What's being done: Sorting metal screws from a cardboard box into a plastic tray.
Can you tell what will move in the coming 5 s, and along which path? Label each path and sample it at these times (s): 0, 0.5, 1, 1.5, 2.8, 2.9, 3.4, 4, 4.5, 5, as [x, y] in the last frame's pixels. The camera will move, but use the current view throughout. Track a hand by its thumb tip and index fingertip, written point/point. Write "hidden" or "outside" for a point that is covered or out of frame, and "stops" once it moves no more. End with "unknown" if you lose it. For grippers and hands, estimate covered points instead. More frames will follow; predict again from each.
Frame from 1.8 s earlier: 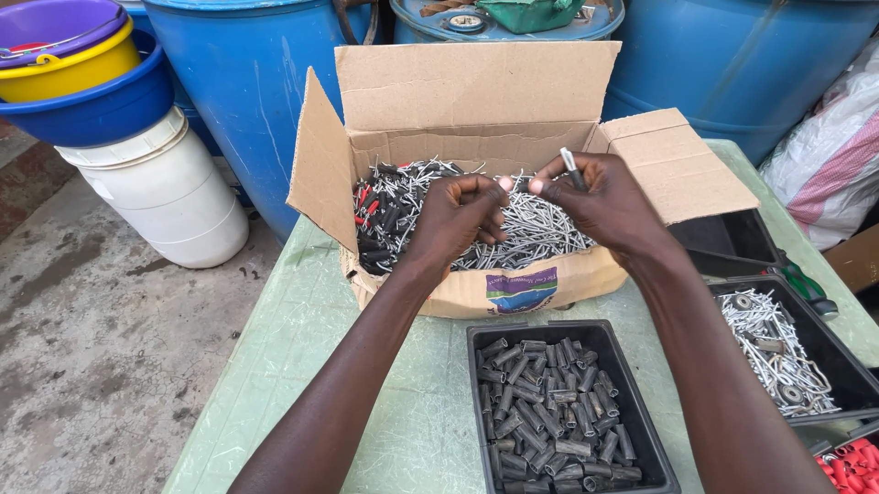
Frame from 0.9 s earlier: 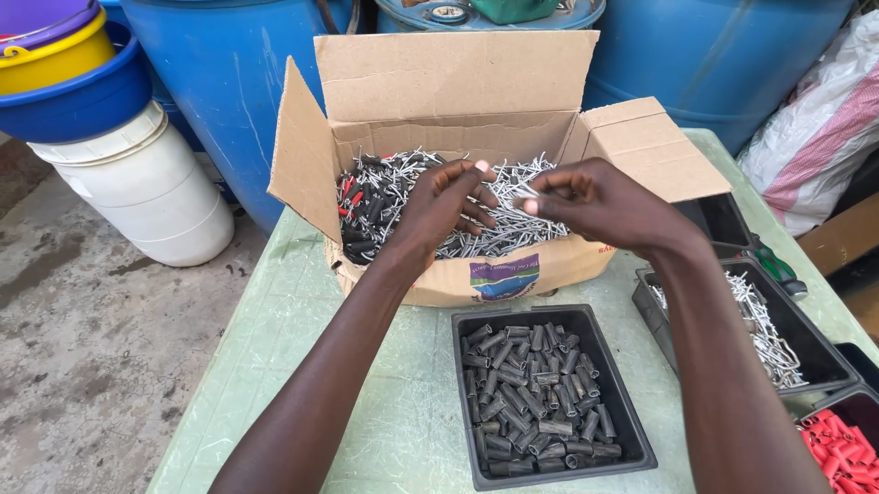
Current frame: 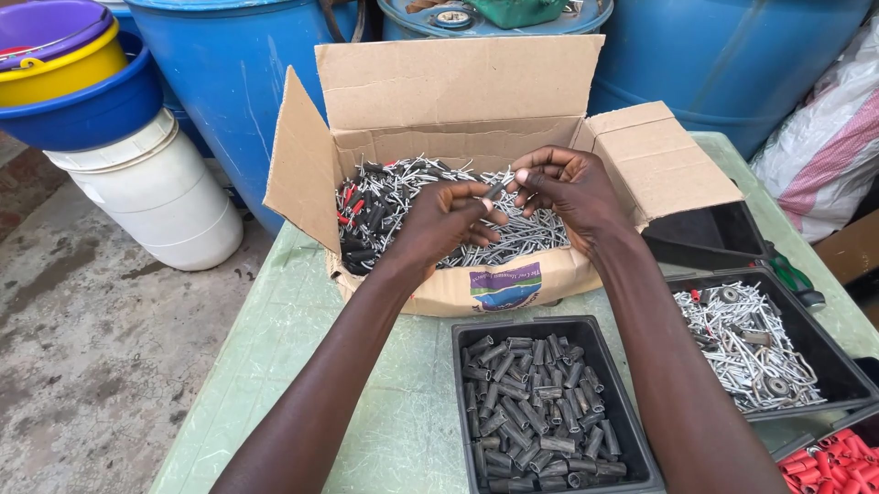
black plastic sleeve: hidden [453, 178] [455, 172] [451, 178] [450, 176] [455, 176] [472, 177] [460, 172] [467, 177] [425, 159]
bent silver metal pins: hidden [467, 197] [470, 194] [468, 202] [469, 195] [477, 198] [485, 194] [480, 191] [484, 198] [468, 187]
left hand: [487, 206]/[499, 194] [461, 181]/[470, 181] [463, 178]/[468, 173] [457, 182]/[461, 178] [461, 183]/[461, 177] [465, 185]/[465, 178] [483, 189]/[486, 177] [471, 184]/[472, 167] [479, 187]/[474, 174] [436, 166]/[435, 152]
right hand: [516, 178]/[515, 169] [497, 188]/[494, 177] [480, 206]/[478, 203] [480, 225]/[485, 224] [509, 189]/[496, 188] [493, 192]/[484, 185] [482, 197]/[478, 199] [503, 198]/[491, 199] [481, 212]/[483, 214] [498, 212]/[493, 231]

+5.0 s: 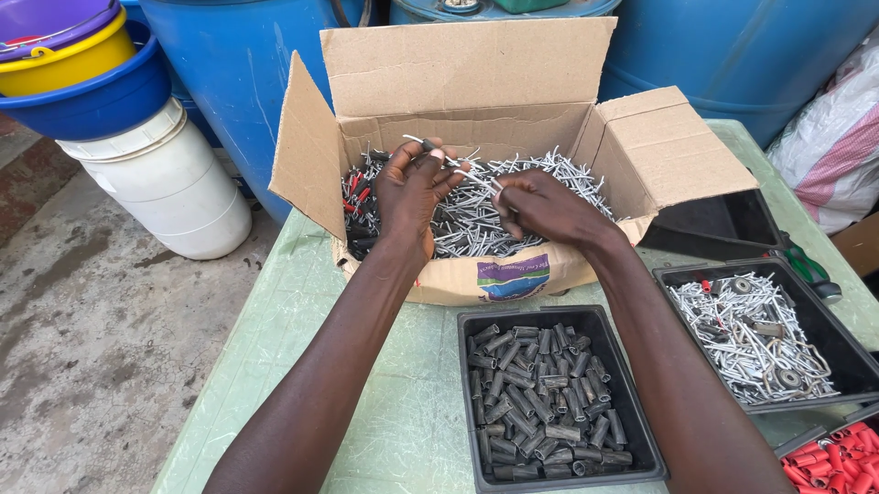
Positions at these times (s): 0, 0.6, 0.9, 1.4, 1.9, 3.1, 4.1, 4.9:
black plastic sleeve: [430, 147] [468, 160] [471, 159] [474, 160] [454, 148] [444, 152] [477, 162] [546, 323]
bent silver metal pins: [474, 176] [530, 155] [516, 163] [514, 171] [506, 174] [560, 89] hidden hidden
left hand: [441, 154]/[440, 140] [482, 170]/[482, 152] [485, 171]/[486, 154] [486, 172]/[485, 161] [464, 156]/[470, 148] [457, 153]/[460, 153] [470, 166]/[467, 154] [459, 158]/[474, 158]
right hand: [504, 201]/[499, 220] [523, 153]/[510, 164] [508, 167]/[493, 171] [488, 187]/[490, 190] [487, 180]/[489, 207] [546, 98]/[560, 118] [488, 181]/[472, 154] [561, 333]/[539, 328]

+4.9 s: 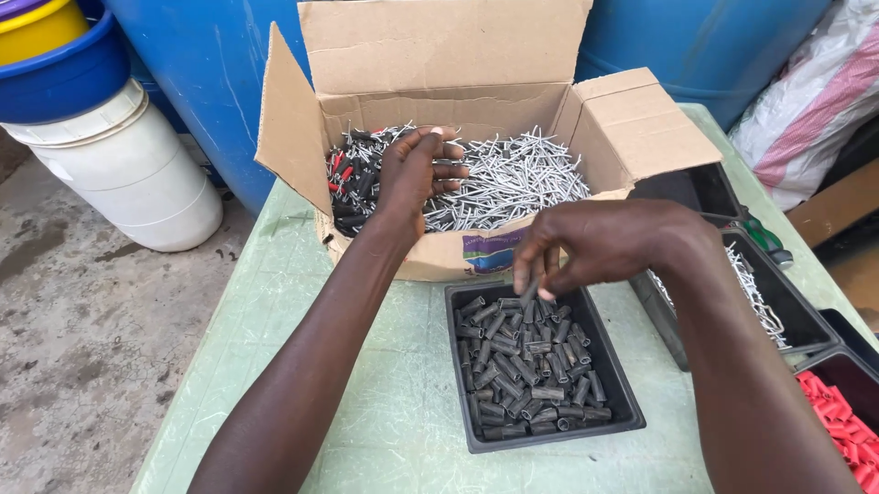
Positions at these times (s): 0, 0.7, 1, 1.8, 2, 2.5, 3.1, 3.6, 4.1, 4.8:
black plastic sleeve: [530, 290] [530, 356] hidden hidden hidden hidden hidden hidden hidden hidden
black plastic sleeve: hidden hidden hidden hidden hidden [542, 104] [507, 141] [505, 145] [521, 131] [529, 120]
bent silver metal pins: hidden hidden hidden hidden hidden [517, 124] [485, 153] [482, 153] [462, 152] [453, 120]
left hand: [442, 135]/[456, 134] [449, 137]/[459, 138] [444, 140]/[448, 141] [442, 142]/[433, 128] [447, 143]/[445, 131] [472, 151]/[477, 132] [476, 160]/[491, 158] [470, 158]/[482, 156] [453, 153]/[465, 148] [435, 142]/[443, 139]
right hand: [544, 298]/[523, 296] [544, 369]/[526, 351] [537, 393]/[501, 363] [497, 149]/[500, 150] [506, 139]/[500, 138] [555, 85]/[544, 84] [492, 151]/[486, 142] [494, 156]/[491, 143] [516, 128]/[512, 127] [525, 130]/[518, 107]

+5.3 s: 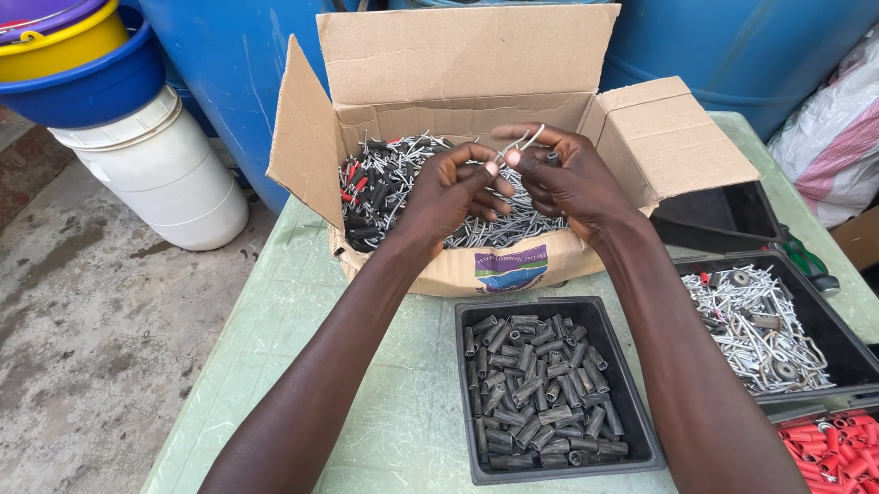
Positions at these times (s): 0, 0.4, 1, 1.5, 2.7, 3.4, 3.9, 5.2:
black plastic sleeve: [552, 159] [598, 114] [547, 173] hidden hidden hidden hidden hidden
bent silver metal pins: [519, 144] [569, 108] hidden hidden hidden hidden hidden hidden
black plastic sleeve: hidden hidden hidden hidden hidden [449, 155] [485, 146] [465, 144]
bent silver metal pins: hidden hidden hidden hidden hidden [429, 152] [462, 134] [471, 151]
left hand: [493, 169]/[502, 161] [471, 156]/[483, 150] [458, 152]/[463, 145] [457, 154]/[464, 147] [393, 142]/[391, 121] [392, 141]/[391, 120] [485, 160]/[485, 145] [469, 153]/[474, 136]
right hand: [506, 160]/[496, 135] [555, 103]/[560, 120] [554, 197]/[525, 193] [561, 313]/[552, 305] [523, 222]/[525, 219] [467, 153]/[461, 153] [499, 159]/[493, 161] [494, 191]/[478, 175]

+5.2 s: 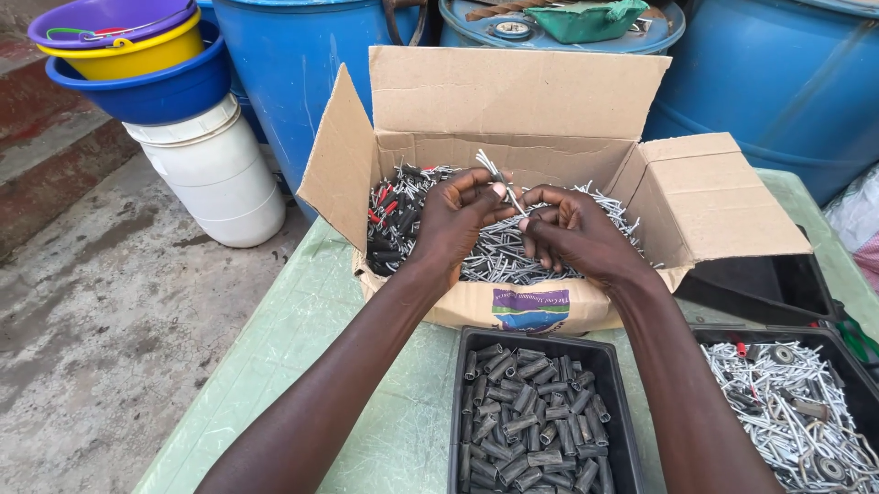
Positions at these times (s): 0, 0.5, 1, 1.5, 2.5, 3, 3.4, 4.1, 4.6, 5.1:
black plastic sleeve: [500, 180] [514, 196] [530, 206] [536, 207] [529, 209] [535, 208] [535, 217] [492, 186] [521, 207] [515, 214]
bent silver metal pins: [505, 188] [518, 176] [537, 186] [545, 187] [545, 192] [547, 191] [545, 207] [507, 193] [541, 197] [595, 201]
left hand: [503, 190]/[510, 173] [521, 207]/[521, 192] [535, 221]/[530, 204] [537, 221]/[541, 211] [529, 226]/[529, 214] [536, 221]/[540, 219] [532, 221]/[543, 227] [498, 191]/[498, 186] [524, 218]/[530, 193] [514, 221]/[531, 205]
right hand: [524, 230]/[510, 212] [541, 193]/[525, 192] [539, 191]/[542, 193] [551, 181]/[552, 190] [559, 184]/[560, 182] [560, 183]/[561, 179] [545, 192]/[546, 190] [535, 200]/[527, 199] [552, 188]/[557, 186] [607, 175]/[605, 181]

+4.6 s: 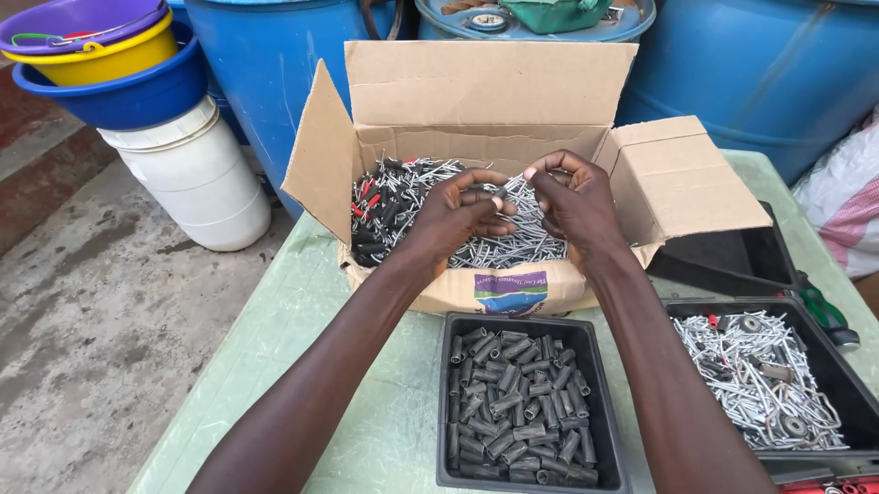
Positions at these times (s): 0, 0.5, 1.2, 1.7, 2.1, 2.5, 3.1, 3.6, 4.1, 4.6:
black plastic sleeve: [497, 195] [492, 202] [491, 205] [488, 200] [482, 201] [478, 204] [486, 202] [484, 206] [492, 206] [497, 202]
bent silver metal pins: [515, 184] [567, 185] [511, 192] [516, 169] [525, 178] [514, 180] [556, 181] [507, 184] [510, 183] [520, 177]
left hand: [500, 205]/[505, 180] [491, 209]/[508, 193] [493, 210]/[508, 199] [488, 206]/[504, 193] [477, 201]/[500, 192] [484, 199]/[501, 195] [495, 201]/[508, 200] [487, 202]/[507, 203] [498, 203]/[515, 208] [500, 199]/[522, 202]
right hand: [525, 174]/[530, 172] [578, 159]/[576, 165] [506, 184]/[511, 204] [541, 162]/[533, 175] [536, 164]/[535, 179] [530, 163]/[532, 172] [552, 151]/[549, 179] [510, 185]/[508, 191] [508, 184]/[507, 183] [524, 173]/[522, 172]

